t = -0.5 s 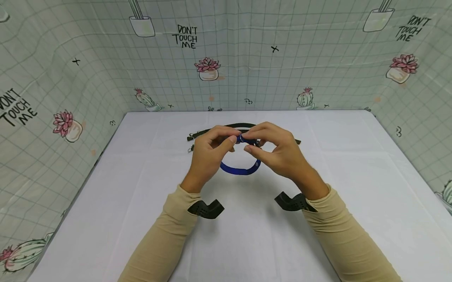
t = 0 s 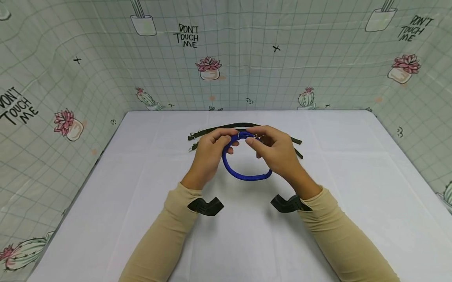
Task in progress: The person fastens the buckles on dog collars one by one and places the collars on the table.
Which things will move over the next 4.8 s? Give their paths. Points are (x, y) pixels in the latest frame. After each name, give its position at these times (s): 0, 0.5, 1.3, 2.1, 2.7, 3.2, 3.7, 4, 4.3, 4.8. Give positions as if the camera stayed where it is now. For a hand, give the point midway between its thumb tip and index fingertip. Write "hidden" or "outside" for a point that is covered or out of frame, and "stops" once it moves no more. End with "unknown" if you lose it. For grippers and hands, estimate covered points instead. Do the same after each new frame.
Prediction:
blue dog collar: (247, 157) (254, 160) (221, 163) (204, 166) (198, 171) stops
left hand: (236, 135) (252, 144) (214, 150) (194, 157) (186, 164) (186, 161) (190, 148) (193, 148) stops
right hand: (248, 136) (261, 132) (240, 157) (222, 159) (217, 161) (216, 162) (238, 154) (249, 153) (266, 148) (293, 145)

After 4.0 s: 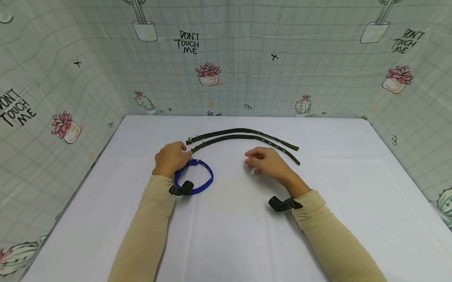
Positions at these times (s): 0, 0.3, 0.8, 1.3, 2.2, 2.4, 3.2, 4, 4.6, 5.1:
dark green dog collar: (244, 136) (244, 136) (244, 136) (244, 136) (247, 140) (249, 139) (256, 144) (264, 160) (268, 170) (268, 173)
left hand: (191, 152) (194, 151) (194, 150) (193, 148) (191, 133) (191, 130) (196, 124) (208, 125) (218, 127) (234, 130)
right hand: (247, 158) (264, 153) (291, 150) (292, 154) (301, 139) (306, 136) (319, 127) (321, 122) (308, 123) (286, 130)

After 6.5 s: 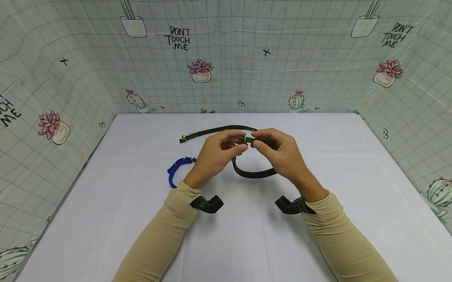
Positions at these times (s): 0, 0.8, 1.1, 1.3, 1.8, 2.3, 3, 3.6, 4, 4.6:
dark green dog collar: (254, 160) (255, 162) (256, 161) (255, 160) (257, 159) (258, 154) (260, 154) stops
left hand: (248, 141) (251, 144) (249, 143) (251, 142) (245, 137) (238, 131) (236, 129) (240, 134) (245, 139) (248, 141)
right hand: (254, 139) (252, 142) (253, 145) (251, 147) (255, 146) (259, 144) (261, 141) (266, 132) (262, 135) (261, 137)

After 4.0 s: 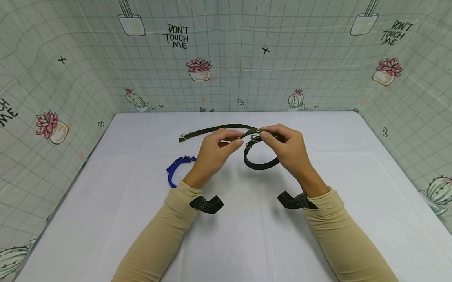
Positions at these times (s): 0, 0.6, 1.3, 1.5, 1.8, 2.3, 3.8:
left hand: (245, 138) (248, 140) (248, 139) (247, 137) (246, 135) (247, 137) (255, 143)
right hand: (262, 134) (261, 136) (259, 139) (257, 140) (256, 141) (256, 140) (263, 135)

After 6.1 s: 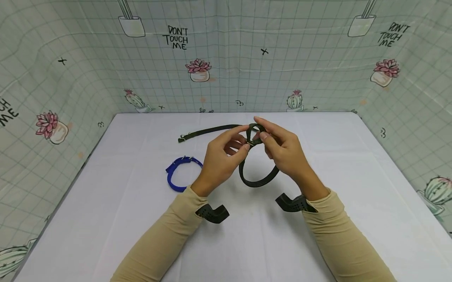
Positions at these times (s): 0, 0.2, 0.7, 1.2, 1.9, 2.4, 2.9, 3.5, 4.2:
left hand: (250, 137) (249, 140) (250, 147) (246, 141) (248, 140) (239, 140) (237, 139) (240, 139) (247, 148)
right hand: (260, 127) (261, 129) (265, 131) (264, 135) (253, 143) (255, 144) (255, 143) (255, 145) (252, 149)

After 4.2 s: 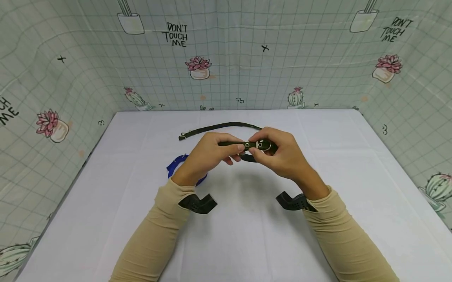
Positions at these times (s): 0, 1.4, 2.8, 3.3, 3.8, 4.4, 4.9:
right hand: (252, 147) (252, 147) (250, 151) (247, 151) (249, 150) (245, 152) (247, 148)

